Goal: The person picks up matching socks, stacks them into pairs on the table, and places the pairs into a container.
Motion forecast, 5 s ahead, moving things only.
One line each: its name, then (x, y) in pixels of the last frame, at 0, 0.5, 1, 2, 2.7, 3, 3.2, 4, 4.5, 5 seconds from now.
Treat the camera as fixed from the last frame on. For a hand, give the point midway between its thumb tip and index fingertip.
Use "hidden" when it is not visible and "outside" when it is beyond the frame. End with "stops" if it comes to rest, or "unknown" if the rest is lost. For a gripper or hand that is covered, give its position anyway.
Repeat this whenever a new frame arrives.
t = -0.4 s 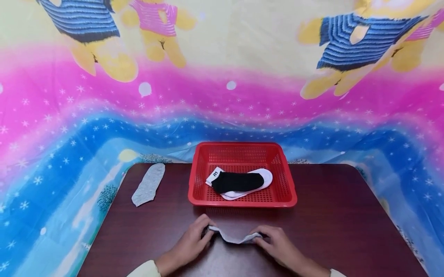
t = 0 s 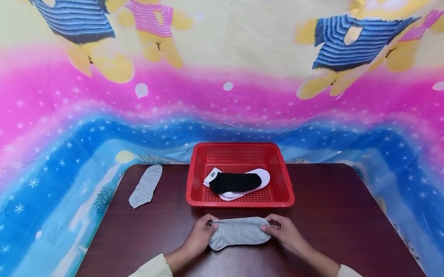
left hand: (221, 226) (222, 221) (221, 226) (218, 227) (219, 228) (217, 229) (217, 228) (168, 205) (148, 197) (149, 200)
right hand: (263, 229) (265, 225) (266, 226) (267, 225) (268, 226) (268, 226) (268, 225) (284, 210) stops

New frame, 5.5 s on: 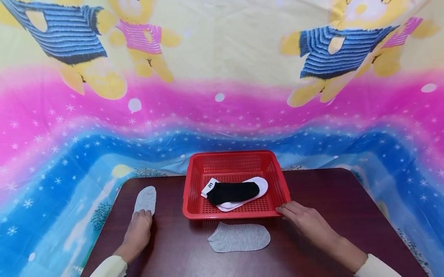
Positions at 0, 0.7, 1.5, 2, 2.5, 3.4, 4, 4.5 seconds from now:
gray ankle sock: (145, 203) (158, 228) (203, 264) (202, 263) (202, 263) (206, 263) (230, 265) (242, 265)
left hand: (148, 222) (171, 247) (211, 266) (186, 247) (186, 254) (192, 262) (209, 264) (220, 266)
right hand: (284, 216) (284, 216) (284, 216) (253, 240) (224, 267) (233, 270) (258, 263) (271, 260)

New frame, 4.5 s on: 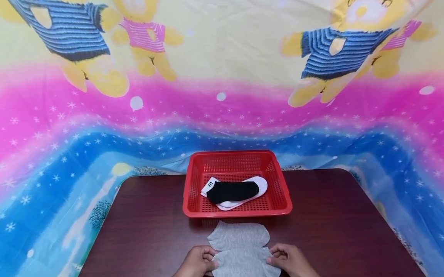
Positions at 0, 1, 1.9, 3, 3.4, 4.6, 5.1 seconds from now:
gray ankle sock: (242, 263) (242, 264) (247, 264) (241, 264) (252, 264) (246, 266) (245, 266)
left hand: (220, 265) (219, 265) (239, 267) (234, 268) (251, 272) (221, 270) (220, 271)
right hand: (270, 259) (271, 260) (262, 262) (252, 263) (258, 266) (274, 263) (273, 266)

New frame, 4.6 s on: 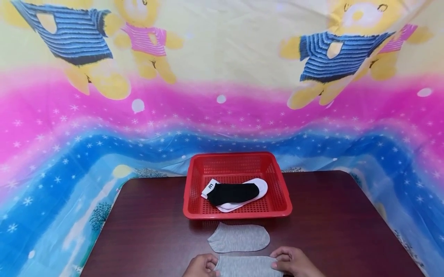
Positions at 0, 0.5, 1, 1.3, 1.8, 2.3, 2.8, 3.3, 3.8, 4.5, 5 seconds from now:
gray ankle sock: (239, 239) (239, 239) (239, 239) (239, 239) (239, 239) (239, 239) (239, 239) (234, 251) (236, 254) (238, 255) (240, 262)
gray ankle sock: (246, 267) (245, 268) (246, 265) (244, 251) (238, 236) (240, 235) (239, 236) (240, 238) (242, 240) (242, 243) (244, 245)
left hand: (221, 271) (221, 273) (220, 265) (219, 251) (217, 235) (218, 235) (216, 238) (217, 240) (219, 241) (225, 248) (224, 250)
right hand: (274, 264) (273, 267) (274, 258) (270, 242) (265, 227) (265, 226) (263, 229) (263, 235) (263, 237) (267, 238) (268, 239)

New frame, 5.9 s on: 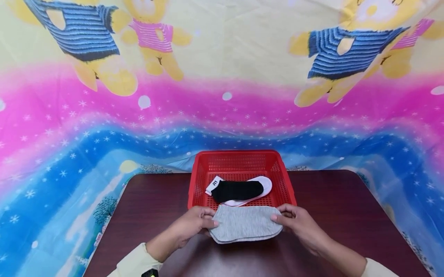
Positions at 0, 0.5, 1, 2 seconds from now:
gray ankle sock: (245, 239) (240, 206) (239, 199) (237, 200)
gray ankle sock: (245, 222) (240, 192) (239, 187) (237, 190)
left hand: (224, 222) (219, 191) (217, 185) (212, 192)
right hand: (275, 215) (268, 187) (265, 184) (263, 186)

